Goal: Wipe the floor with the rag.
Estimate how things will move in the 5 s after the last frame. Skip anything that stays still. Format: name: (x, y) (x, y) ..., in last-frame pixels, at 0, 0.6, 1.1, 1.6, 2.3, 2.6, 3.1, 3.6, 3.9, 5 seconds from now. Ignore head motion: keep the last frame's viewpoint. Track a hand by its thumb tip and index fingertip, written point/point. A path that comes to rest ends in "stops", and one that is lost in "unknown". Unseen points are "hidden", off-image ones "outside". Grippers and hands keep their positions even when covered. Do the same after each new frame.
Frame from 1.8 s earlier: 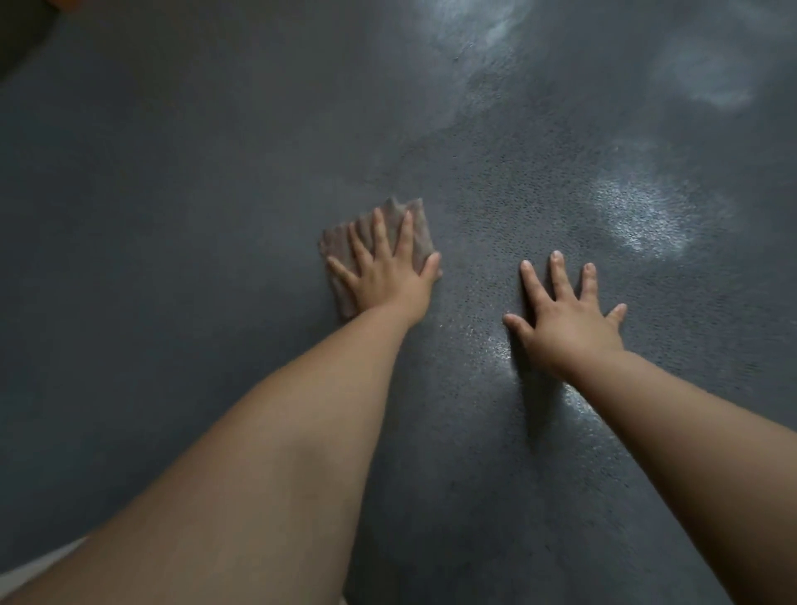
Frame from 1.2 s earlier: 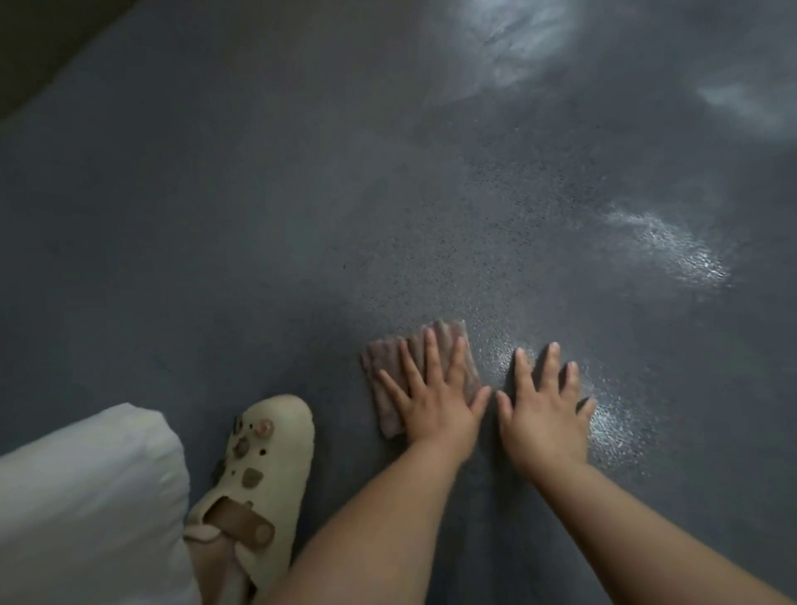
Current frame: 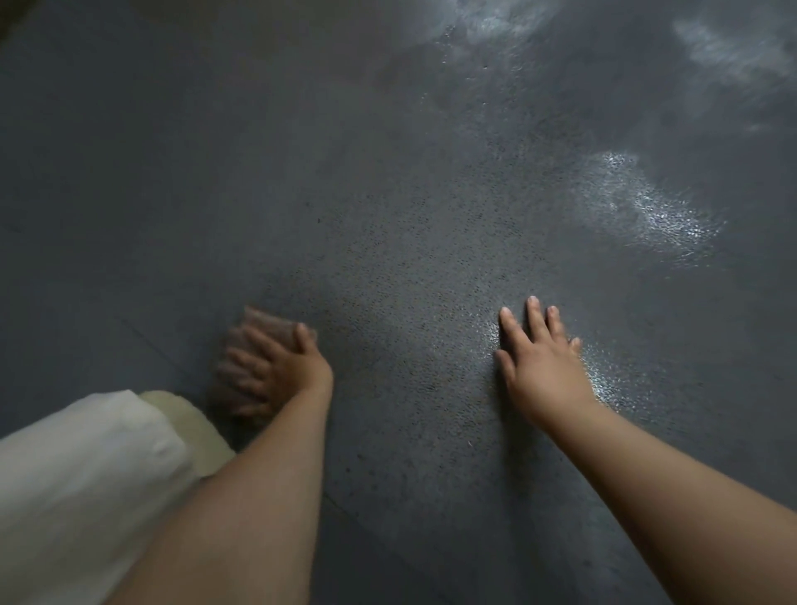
brown folded rag: (263, 363) (377, 310) (562, 448) (591, 422) (561, 344) (708, 479) (719, 428) outside outside outside
left hand: (300, 324)/(248, 328) (430, 311)/(390, 267) (590, 520)/(606, 459) (658, 458)/(648, 393) (634, 360)/(591, 307) (772, 566)/(786, 495) (727, 433)/(763, 376) (711, 494)/(734, 396) (692, 543)/(700, 432) outside
right hand: (497, 344)/(506, 302) (548, 354)/(547, 318) (669, 416)/(686, 377) (735, 444)/(749, 407) (789, 482)/(794, 436) outside (767, 456)/(740, 419) outside outside outside

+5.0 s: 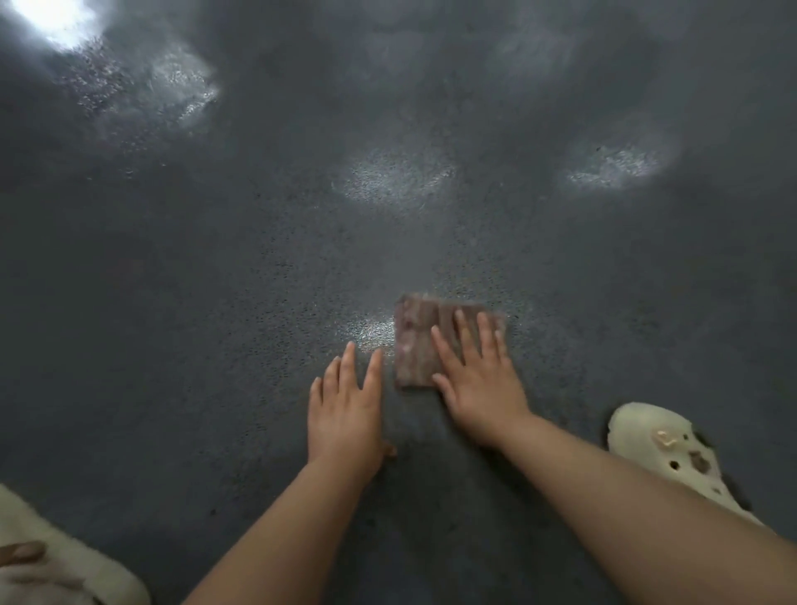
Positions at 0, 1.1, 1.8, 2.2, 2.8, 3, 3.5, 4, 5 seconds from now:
brown folded rag: (448, 344) (475, 278) (383, 215) (558, 197) (577, 275) (530, 326) (619, 351) (605, 349) (726, 410)
left hand: (399, 435)/(370, 335) (418, 345)/(387, 258) (418, 345)/(375, 264) (419, 346)/(377, 265) (425, 354)/(395, 282) (398, 362)/(397, 298) (438, 415)/(444, 338) (523, 383)/(540, 310) (641, 394)/(663, 328)
right hand: (433, 370)/(440, 322) (433, 303)/(437, 259) (365, 237)/(351, 205) (524, 206)/(542, 179) (550, 296)/(565, 263) (490, 354)/(507, 324) (582, 371)/(611, 338) (575, 374)/(597, 331) (682, 421)/(679, 407)

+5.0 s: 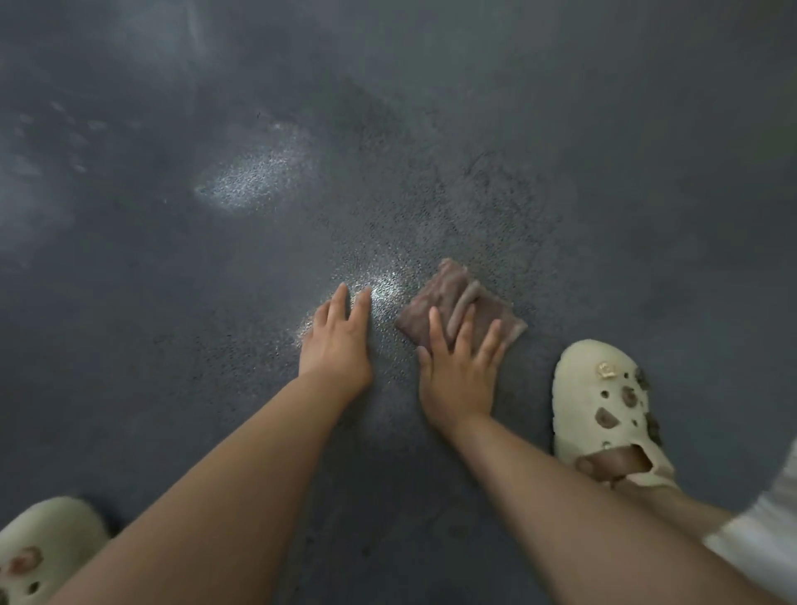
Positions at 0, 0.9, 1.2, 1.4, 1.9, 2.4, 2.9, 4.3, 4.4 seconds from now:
brown folded rag: (460, 319) (489, 209) (496, 172) (502, 271) (518, 198) (491, 130) (432, 87) (345, 31) (380, 57)
left hand: (365, 352)/(362, 280) (400, 306)/(385, 214) (401, 308)/(388, 217) (401, 307)/(386, 216) (404, 299)/(387, 212) (324, 222)/(292, 141) (297, 170)/(252, 91) (296, 164)/(259, 97) (292, 162)/(257, 95)
right hand: (420, 352)/(433, 332) (455, 228)/(471, 198) (460, 196)/(478, 167) (462, 294)/(486, 282) (476, 198)/(502, 176) (458, 140)/(483, 121) (404, 97)/(425, 72) (318, 44)/(338, 14) (354, 71)/(377, 43)

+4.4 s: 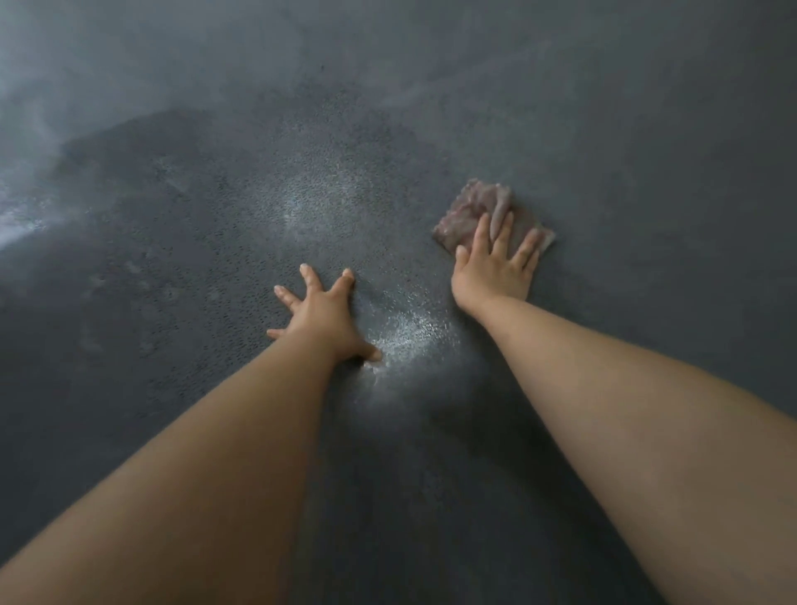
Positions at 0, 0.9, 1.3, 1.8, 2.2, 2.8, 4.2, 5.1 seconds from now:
brown folded rag: (492, 231) outside (626, 577) outside outside outside outside outside
left hand: (383, 356)/(349, 266) outside outside outside outside outside outside outside
right hand: (461, 245)/(488, 212) outside (588, 603)/(611, 538) outside outside/(714, 584) outside outside outside

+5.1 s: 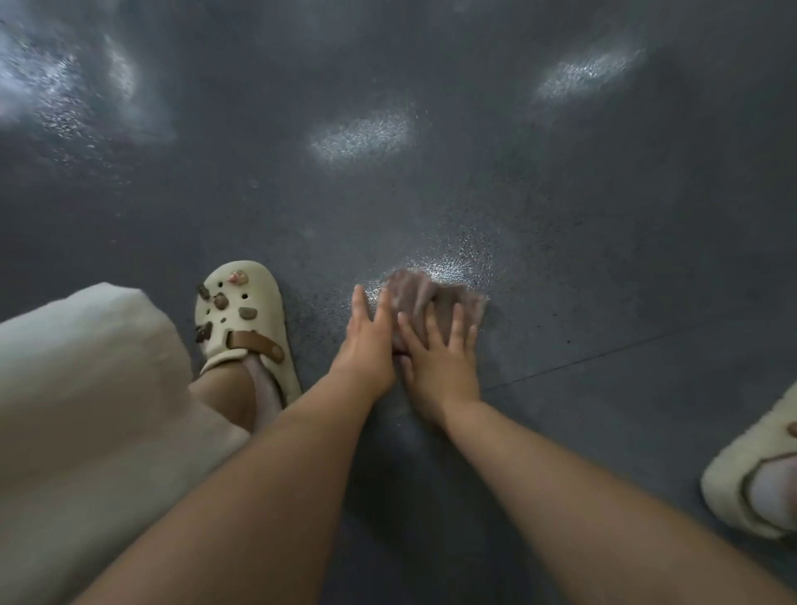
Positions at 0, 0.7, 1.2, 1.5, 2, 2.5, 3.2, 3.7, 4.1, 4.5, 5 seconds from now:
brown folded rag: (428, 317) (422, 370) (428, 337) (419, 325) (193, 312) (340, 245) (312, 193) (195, 255) (405, 322) (180, 369) (401, 383)
left hand: (394, 361)/(384, 283) (415, 412)/(414, 337) (413, 365)/(415, 311) (451, 348)/(445, 304) (233, 309)/(187, 288) (378, 261)/(352, 216) (366, 202)/(342, 161) (242, 250)/(197, 229) (442, 357)/(438, 307) (232, 362)/(181, 344) (436, 453)/(426, 413)
right hand: (399, 346)/(402, 306) (448, 401)/(441, 381) (457, 358)/(455, 334) (463, 335)/(459, 311) (392, 326)/(393, 290) (407, 321)/(410, 295) (407, 318)/(410, 294) (423, 316)/(417, 292) (462, 322)/(462, 293) (420, 347)/(419, 313) (428, 347)/(426, 318)

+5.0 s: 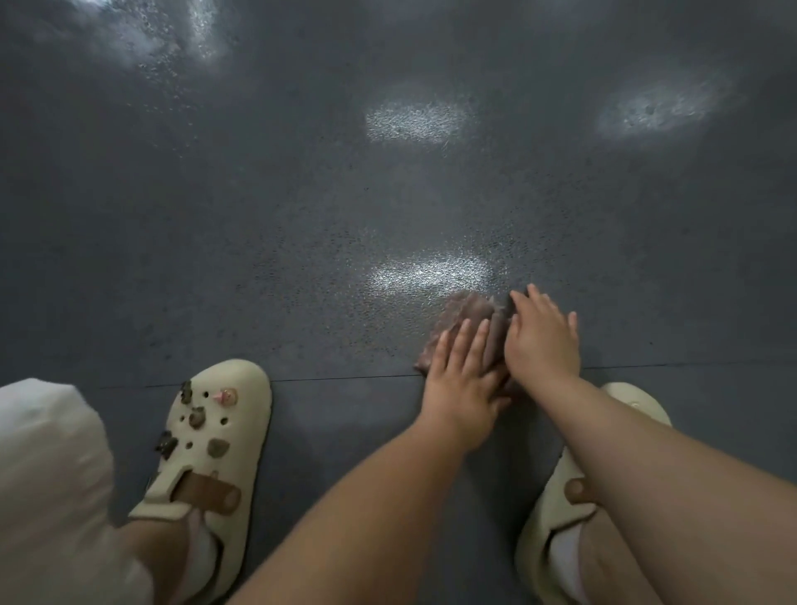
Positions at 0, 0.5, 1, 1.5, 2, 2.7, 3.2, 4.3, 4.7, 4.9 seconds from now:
brown folded rag: (471, 343) (230, 289) (371, 326) (215, 331) (341, 331) (197, 338) (84, 377) outside (20, 281) outside
left hand: (496, 416)/(488, 378) (272, 298)/(231, 268) (412, 361)/(411, 312) (260, 337)/(219, 308) (363, 367)/(358, 321) (223, 358)/(210, 317) (137, 380)/(100, 346) (13, 359)/outside (51, 292)/(33, 249) outside
right hand: (517, 311)/(517, 284) (451, 319)/(463, 288) (447, 331)/(460, 290) (445, 329)/(459, 291) (414, 331)/(429, 284) (234, 340)/(242, 300) (172, 351)/(177, 316) (69, 350)/(76, 305) (72, 346)/(80, 297) (72, 346)/(80, 298)

